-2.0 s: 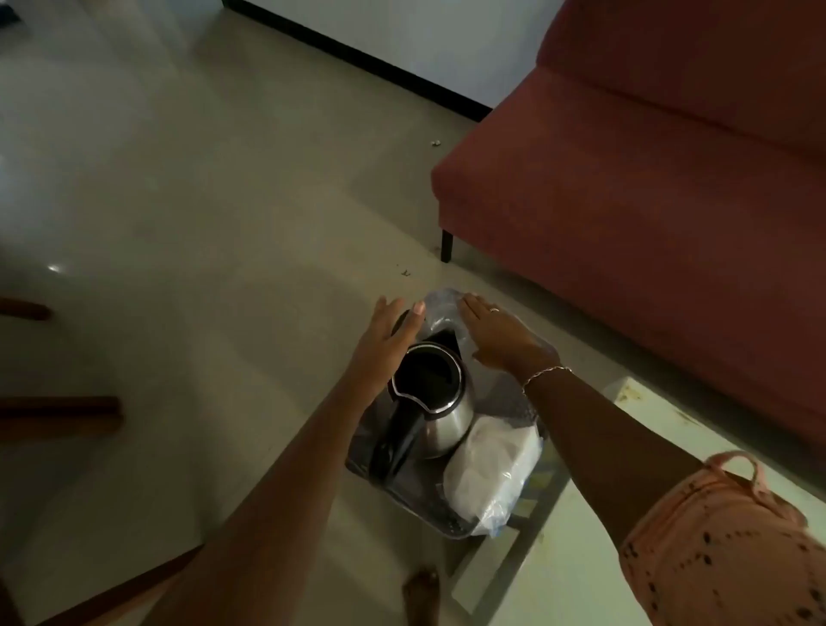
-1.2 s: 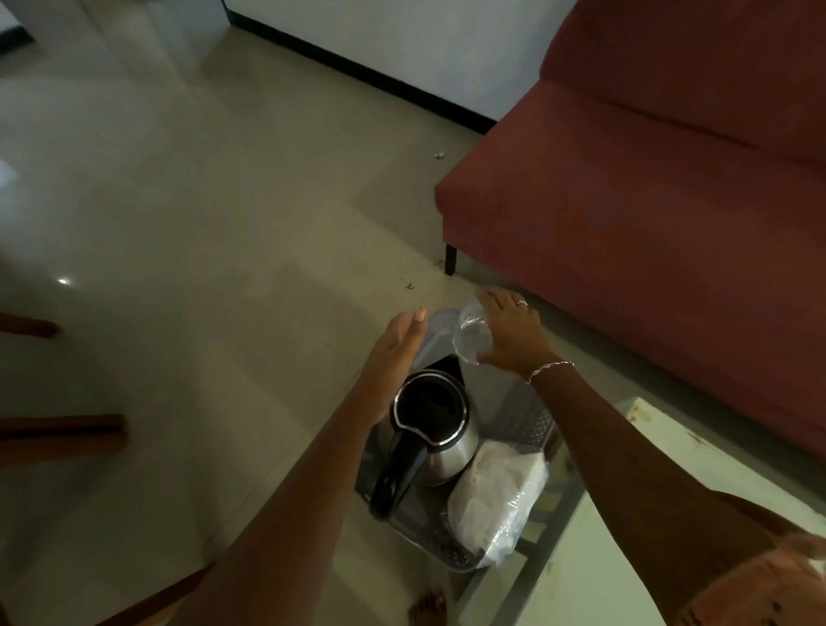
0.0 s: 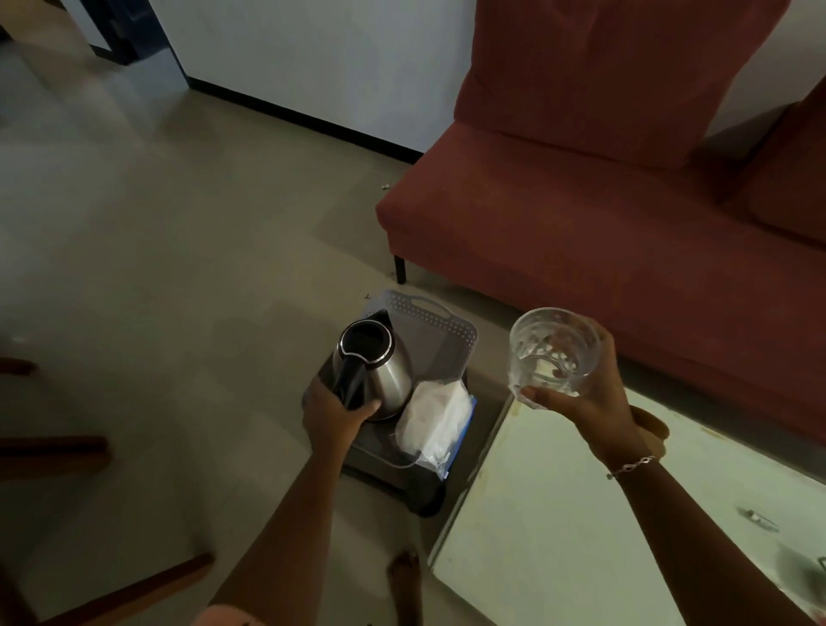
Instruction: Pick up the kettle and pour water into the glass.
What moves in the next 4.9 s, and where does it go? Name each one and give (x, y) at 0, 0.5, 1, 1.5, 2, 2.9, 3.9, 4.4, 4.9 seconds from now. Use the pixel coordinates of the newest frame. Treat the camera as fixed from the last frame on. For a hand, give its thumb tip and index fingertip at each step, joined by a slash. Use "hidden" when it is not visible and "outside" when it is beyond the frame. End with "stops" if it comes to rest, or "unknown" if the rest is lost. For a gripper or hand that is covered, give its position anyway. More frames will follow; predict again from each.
steel kettle with black handle: (372, 368) (371, 366) (378, 339) (492, 341) (656, 403) (756, 441) (771, 439) stops
clear drinking glass: (552, 358) (568, 368) (623, 386) (762, 467) outside outside outside outside outside
left hand: (377, 405)/(326, 383) (358, 415)/(350, 400) (336, 379)/(331, 362) (430, 323)/(418, 282) (631, 317)/(675, 297) outside outside outside outside
right hand: (515, 395)/(562, 321) (539, 402)/(582, 336) (583, 420)/(636, 347) (703, 509)/(775, 421) (778, 576)/outside outside outside outside outside

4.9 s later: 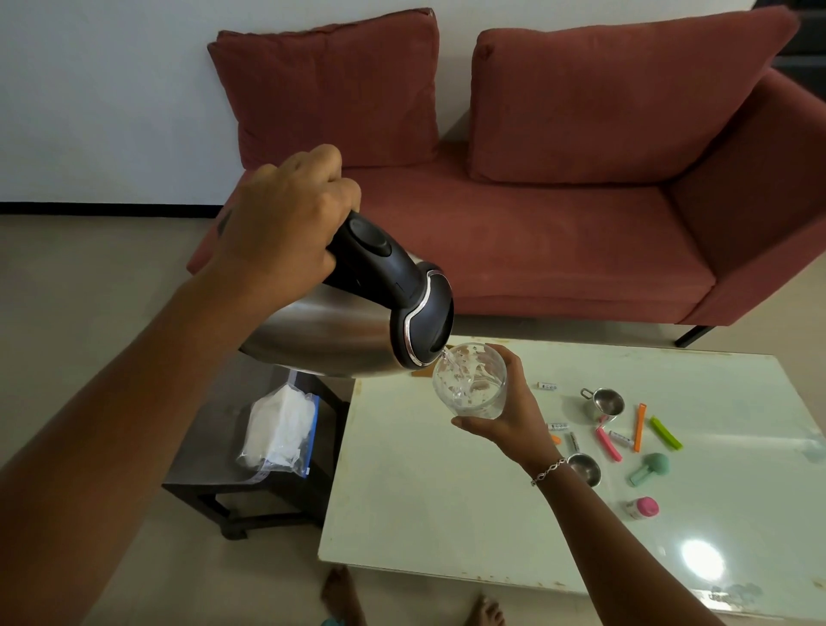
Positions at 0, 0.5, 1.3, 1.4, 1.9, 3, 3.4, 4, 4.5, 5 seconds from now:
steel kettle with black handle: (351, 310) (353, 313) (354, 303) (355, 302) (351, 296) (351, 302) (352, 300) (349, 301) (347, 294) (358, 326)
clear drinking glass: (470, 381) (469, 386) (473, 388) (474, 388) (474, 396) (478, 402) (476, 402) (474, 400) (470, 397) (472, 383)
left hand: (310, 240)/(331, 218) (317, 244)/(338, 222) (317, 226)/(339, 206) (319, 223)/(339, 204) (313, 212)/(337, 192) (320, 213)/(342, 196) (320, 204)/(344, 194) (318, 205)/(341, 194) (316, 195)/(340, 184) (299, 255)/(308, 242)
right hand: (449, 421)/(481, 352) (447, 426)/(477, 360) (451, 428)/(485, 362) (451, 427)/(483, 363) (451, 435)/(485, 369) (453, 440)/(488, 375) (450, 441)/(483, 376) (448, 439)/(479, 374) (445, 437)/(477, 371) (446, 424)/(481, 353)

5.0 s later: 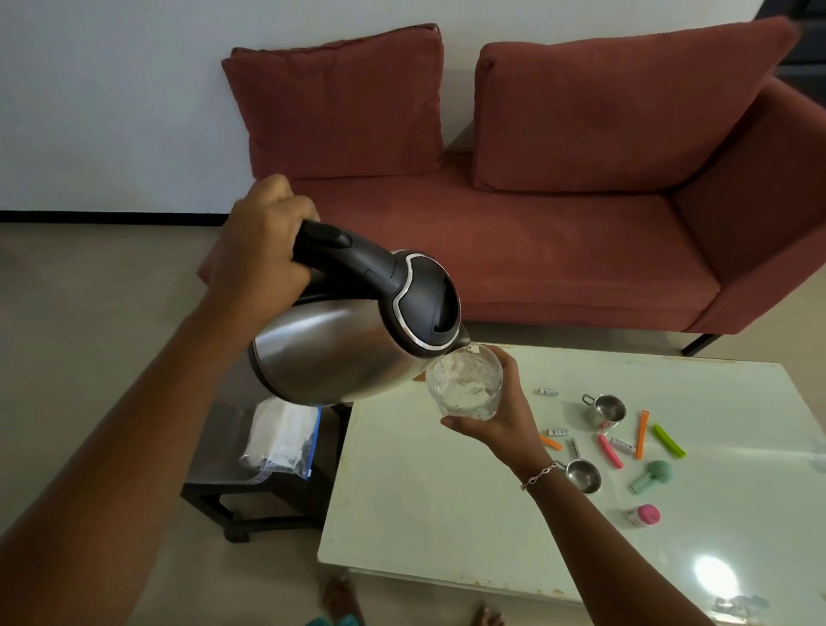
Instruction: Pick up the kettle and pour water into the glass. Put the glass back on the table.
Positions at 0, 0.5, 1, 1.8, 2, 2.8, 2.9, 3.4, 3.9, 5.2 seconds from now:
steel kettle with black handle: (355, 325) (301, 345) (205, 377) (194, 403) (197, 404) (202, 413) (196, 411) (191, 416) stops
clear drinking glass: (465, 382) (433, 367) (364, 351) (291, 327) (283, 325) (282, 345) (288, 345) (342, 360) (448, 381) (510, 376)
left hand: (298, 255)/(306, 243) (191, 303)/(191, 295) (81, 368)/(77, 360) (133, 418)/(126, 413) (145, 425)/(131, 423) (157, 451)/(136, 450) (151, 439)/(129, 436) (320, 362)/(341, 368) (441, 385)/(441, 387) (480, 427)/(465, 391)
right hand: (439, 422)/(474, 352) (409, 407)/(442, 339) (340, 392)/(370, 324) (269, 360)/(301, 302) (263, 359)/(292, 302) (261, 379)/(293, 317) (266, 379)/(299, 318) (321, 392)/(355, 335) (435, 405)/(452, 337) (505, 395)/(518, 357)

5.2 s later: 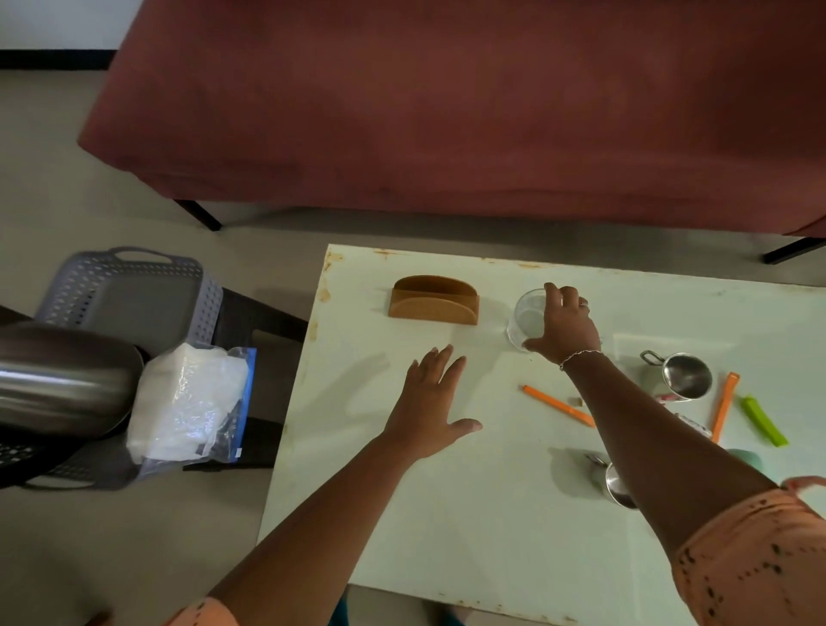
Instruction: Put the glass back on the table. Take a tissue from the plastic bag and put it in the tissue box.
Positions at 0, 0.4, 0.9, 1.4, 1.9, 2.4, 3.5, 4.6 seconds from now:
clear zip bag of tissues with blue seal: (191, 405) (191, 405) (191, 405) (188, 395) (203, 375) (81, 451) (275, 345) (459, 435)
left hand: (479, 416)/(460, 353) (410, 437)/(390, 374) (209, 490)/(222, 435) (190, 449)/(203, 409) (137, 429)/(146, 390) (10, 411)/(26, 362) unknown
right hand: (524, 350)/(550, 290) (488, 360)/(519, 295) (297, 417)/(322, 342) (238, 440)/(262, 362) (214, 446)/(228, 366) (100, 367)/(85, 357) unknown

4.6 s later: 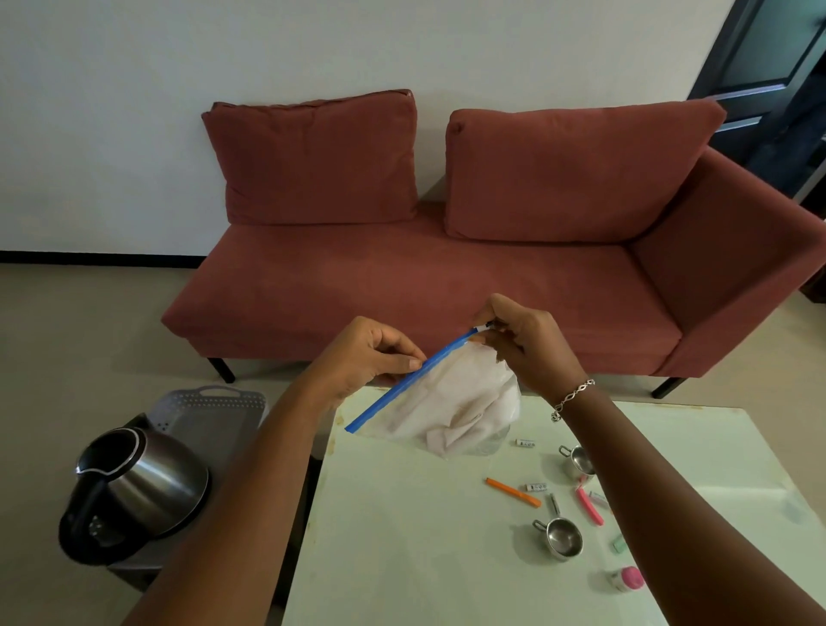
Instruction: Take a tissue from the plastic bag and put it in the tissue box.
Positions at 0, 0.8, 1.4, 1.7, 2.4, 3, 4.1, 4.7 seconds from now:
clear zip bag of tissues with blue seal: (445, 400) (444, 409) (423, 435) (413, 422) (438, 419) (432, 431) (443, 461) (446, 449)
left hand: (419, 364)/(429, 363) (427, 370)/(434, 377) (433, 372)/(439, 385) (403, 359)/(404, 366) (410, 397)/(448, 371) (416, 399)/(443, 382) (431, 403)/(449, 384) (432, 396)/(431, 395)
right hand: (477, 331)/(481, 328) (471, 343)/(477, 343) (446, 369)/(451, 380) (463, 380)/(463, 401) (471, 408)/(463, 413) (464, 401)/(470, 416) (498, 349)/(484, 349) (478, 316)/(466, 324)

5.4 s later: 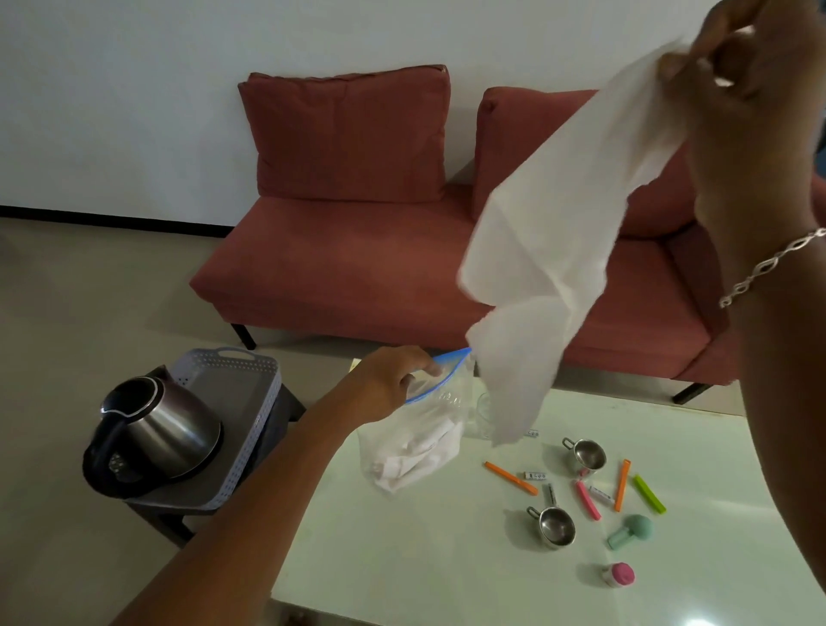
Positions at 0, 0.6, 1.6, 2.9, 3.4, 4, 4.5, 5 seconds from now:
clear zip bag of tissues with blue seal: (416, 428) (433, 418) (443, 412) (365, 504) (365, 509) (362, 502) stops
white tissue sheet: (555, 245) (557, 339) (510, 402) (435, 404) (429, 422) (423, 362) (451, 371) (440, 409)
left hand: (403, 374)/(432, 369) (402, 364)/(442, 363) (467, 351)/(449, 342) (384, 474)/(378, 477) (386, 464)/(380, 463) (417, 424)/(413, 403) (391, 369)/(410, 369) (413, 367)/(415, 328)
right hand: (684, 48)/(701, 45) (570, 259)/(538, 259) (458, 351)/(458, 349) (445, 355)/(433, 356) (441, 374)/(432, 375) (449, 330)/(445, 322) (480, 326)/(486, 288) (503, 387)/(510, 351)

